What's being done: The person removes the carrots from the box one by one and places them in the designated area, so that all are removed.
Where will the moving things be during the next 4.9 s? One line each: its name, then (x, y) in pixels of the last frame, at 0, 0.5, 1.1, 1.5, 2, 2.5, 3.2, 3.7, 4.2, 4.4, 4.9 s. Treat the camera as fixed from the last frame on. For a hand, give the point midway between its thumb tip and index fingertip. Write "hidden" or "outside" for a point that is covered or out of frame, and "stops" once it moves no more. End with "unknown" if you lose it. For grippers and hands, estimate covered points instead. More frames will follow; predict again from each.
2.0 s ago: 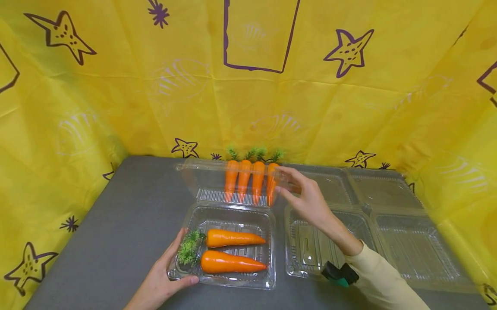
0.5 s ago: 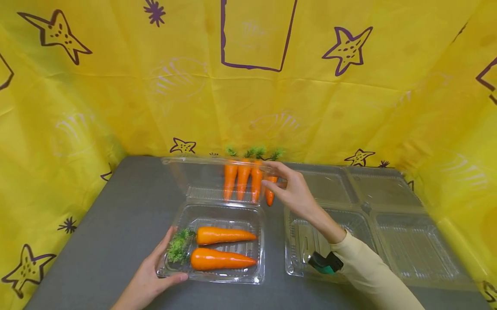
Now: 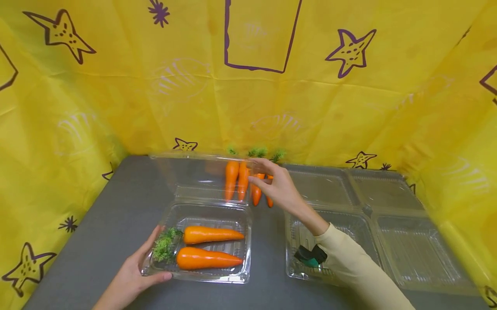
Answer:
clear plastic clamshell box: (203, 220) (192, 219) (176, 216) (164, 214) (151, 210) (144, 209) (141, 209) (143, 210) (140, 210) stops
orange toy carrot with green top: (210, 235) (198, 235) (183, 234) (171, 232) (157, 228) (147, 228) (144, 230) (143, 229) (140, 228) stops
orange toy carrot with green top: (206, 259) (189, 258) (172, 258) (155, 255) (141, 250) (132, 247) (129, 250) (131, 247) (125, 244) (124, 248) (122, 250)
left hand: (162, 249) (149, 248) (129, 249) (113, 247) (97, 246) (86, 248) (80, 248) (79, 247) (76, 248) stops
right hand: (244, 169) (234, 168) (217, 165) (204, 162) (191, 155) (183, 152) (190, 161) (191, 168) (188, 170) (191, 169) (181, 160)

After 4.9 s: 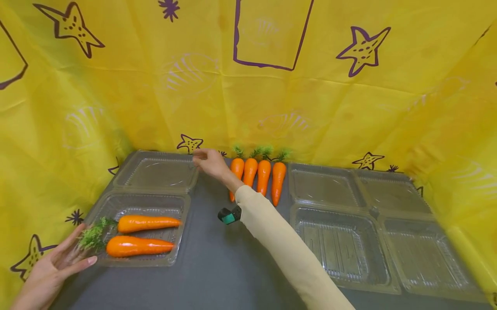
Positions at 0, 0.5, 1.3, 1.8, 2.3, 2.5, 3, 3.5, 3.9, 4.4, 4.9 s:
orange toy carrot with green top: (145, 223) (145, 223) (143, 224) (143, 222) (141, 209) (139, 205) (136, 201) (134, 195) (123, 179) (122, 170) (141, 161)
right hand: (188, 157) (147, 176) (135, 224) (137, 223) (134, 210) (132, 207) (133, 201) (134, 195) (128, 181) (128, 174) (144, 164)

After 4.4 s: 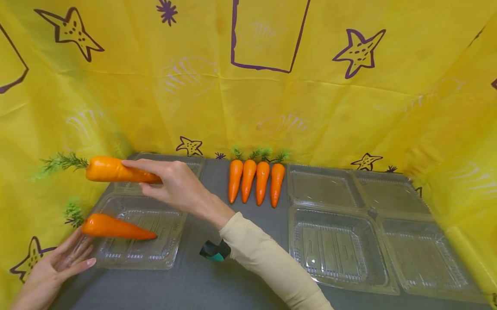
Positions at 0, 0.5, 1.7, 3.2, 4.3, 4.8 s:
orange toy carrot with green top: (120, 171) (140, 163) (207, 165) (203, 175) stops
right hand: (126, 175) (143, 165) (206, 162) (203, 174) (140, 183) (126, 212)

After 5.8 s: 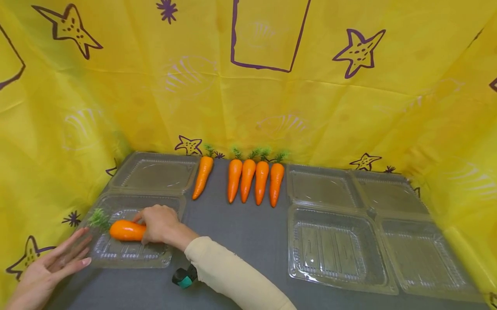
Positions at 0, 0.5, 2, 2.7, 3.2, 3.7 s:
orange toy carrot with green top: (136, 232) (131, 215) (202, 164) (215, 174) stops
right hand: (130, 234) (125, 218) (198, 164) (212, 170) stops

